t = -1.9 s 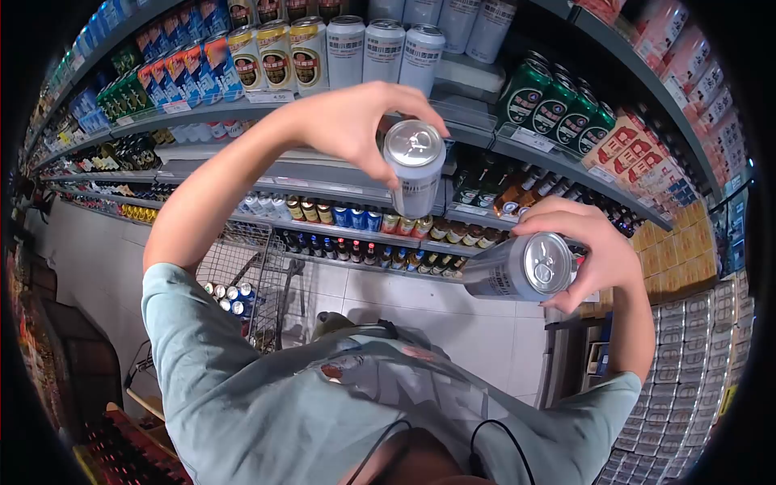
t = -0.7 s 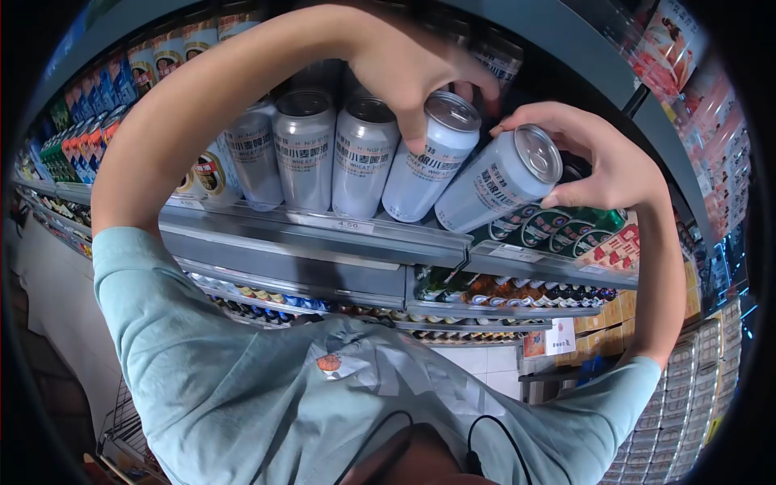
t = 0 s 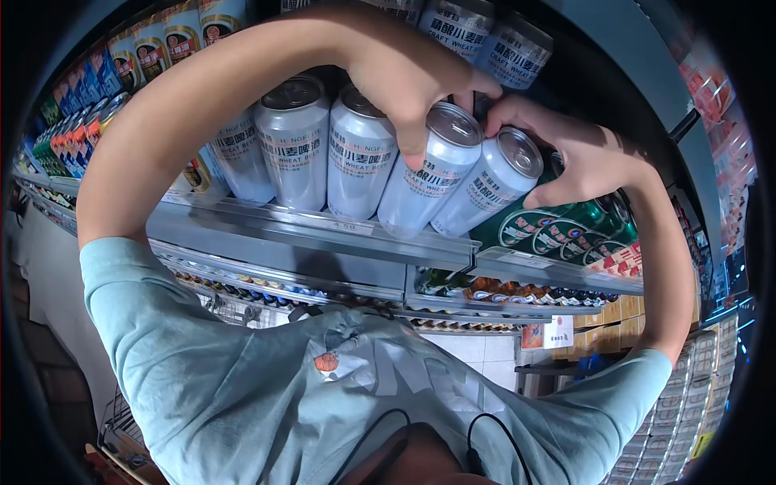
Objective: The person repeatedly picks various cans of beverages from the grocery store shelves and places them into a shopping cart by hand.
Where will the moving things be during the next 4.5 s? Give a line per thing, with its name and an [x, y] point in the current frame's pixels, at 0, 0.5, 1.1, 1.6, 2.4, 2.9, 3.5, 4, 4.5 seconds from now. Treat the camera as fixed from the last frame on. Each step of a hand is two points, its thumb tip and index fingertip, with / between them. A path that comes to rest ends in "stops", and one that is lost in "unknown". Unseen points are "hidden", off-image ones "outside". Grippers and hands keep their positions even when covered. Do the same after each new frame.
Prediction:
white wheat beer can: [430, 170] [426, 170] [417, 186] stops
white wheat beer can: [489, 182] [482, 185] [473, 201] stops
blue beer can: [191, 381] [191, 381] [191, 381] [191, 381] [194, 372] [196, 372] [191, 371] [175, 371] [328, 306]
blue beer can: hidden hidden [199, 364] [199, 364] [200, 358] [203, 357] [187, 341] [392, 415] [428, 353]
left hand: [400, 162]/[480, 111] [429, 187]/[478, 117] [197, 439]/[202, 432] [182, 427]/[179, 420] [190, 374]/[184, 367] [191, 377]/[187, 371] [195, 386]/[186, 371] [176, 384]/[157, 366] [326, 331]/[330, 290]
right hand: [531, 204]/[493, 136] [513, 209]/[474, 107] [495, 444]/[503, 426] [293, 387]/[298, 391] [201, 366]/[189, 347] [203, 363]/[193, 348] [192, 354]/[174, 336] [395, 439]/[399, 413] [433, 385]/[444, 349]

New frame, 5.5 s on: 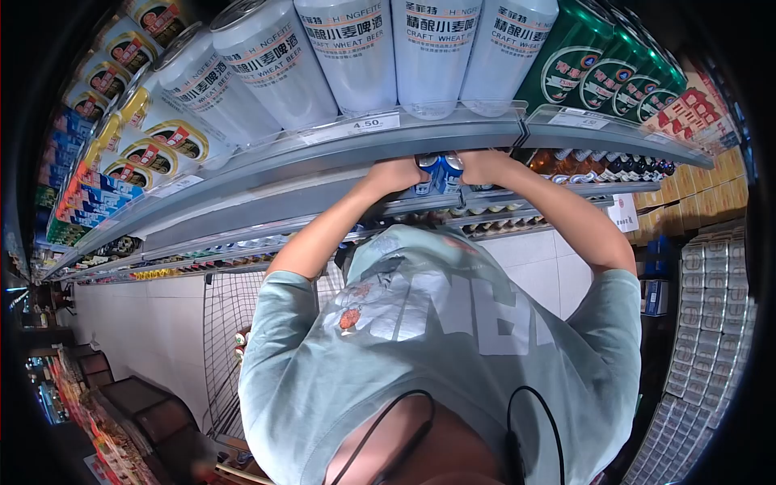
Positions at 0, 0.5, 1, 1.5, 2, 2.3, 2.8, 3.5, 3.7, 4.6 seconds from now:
blue beer can: [265, 349] [265, 349] [265, 349] [265, 349] [265, 349] [265, 349] [264, 347] [269, 348] [272, 346] [218, 326]
blue beer can: [268, 336] [268, 336] [268, 336] [268, 336] [268, 336] [268, 336] [268, 335] [265, 335] [260, 332] [406, 289]
left hand: [429, 181]/[429, 145] [432, 184]/[431, 152] [430, 195]/[418, 162] [406, 386]/[414, 378] [295, 413]/[293, 407] [256, 380]/[241, 371] [260, 356]/[250, 350] [265, 353]/[257, 347] [272, 354]/[262, 346] [233, 337]/[204, 316]
right hand: [463, 181]/[447, 143] [465, 183]/[441, 146] [472, 197]/[450, 150] [455, 365]/[438, 351] [328, 377]/[315, 367] [263, 357]/[252, 344] [269, 344]/[255, 328] [262, 344]/[258, 324] [256, 343]/[251, 320] [409, 315]/[401, 276]

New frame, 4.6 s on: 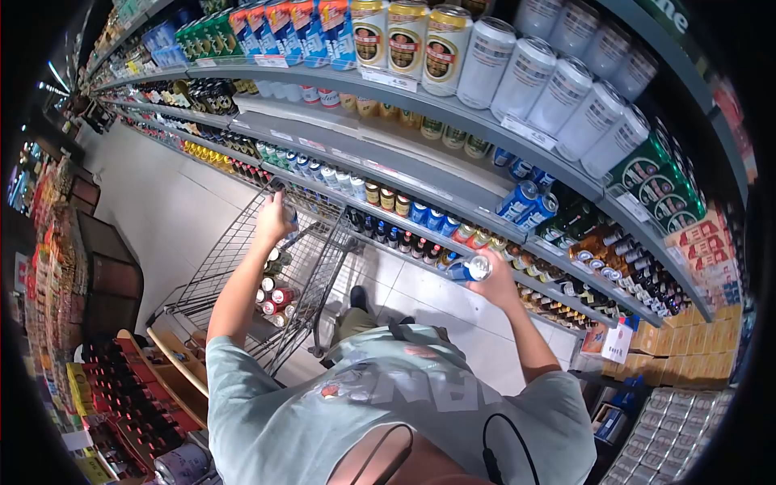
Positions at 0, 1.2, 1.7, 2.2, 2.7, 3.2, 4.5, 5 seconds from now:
blue beer can: [285, 211] [480, 174] [481, 178] [483, 176] [473, 186] [473, 186] hidden hidden
blue beer can: [469, 269] [495, 185] [493, 192] [505, 186] [494, 196] [494, 196] hidden hidden
left hand: [292, 228]/[282, 194] [478, 178]/[484, 160] [478, 182]/[491, 161] [479, 175]/[475, 151] [390, 319]/[387, 313] [385, 343]/[381, 333] [258, 275]/[251, 270] [263, 271]/[254, 259]
right hand: [468, 284]/[479, 252] [497, 191]/[509, 162] [496, 190]/[510, 165] [515, 208]/[517, 175] unknown

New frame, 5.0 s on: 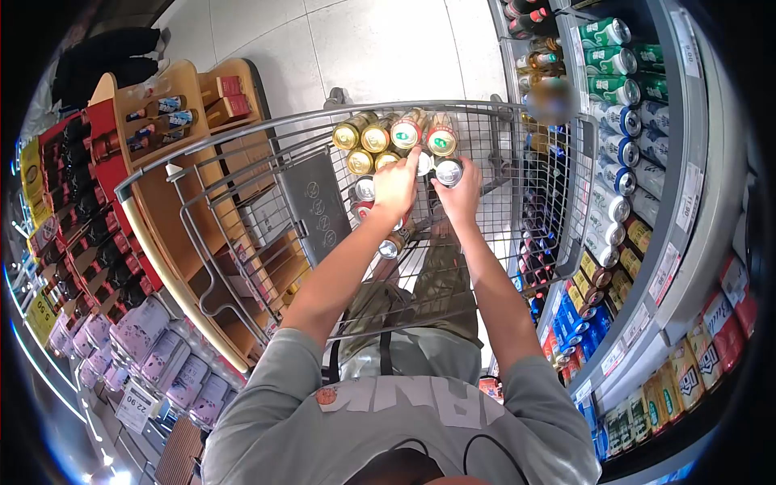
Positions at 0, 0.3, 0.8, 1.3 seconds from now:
dark green can with silver top: [449, 173] [447, 172] [447, 173] [466, 187]
left hand: [409, 182]/[416, 148] [414, 180]/[417, 149] [413, 176]/[420, 151] [419, 202]/[431, 176]
right hand: [433, 182]/[461, 157] [437, 182]/[461, 155] [436, 184]/[459, 157] [452, 201]/[480, 179]

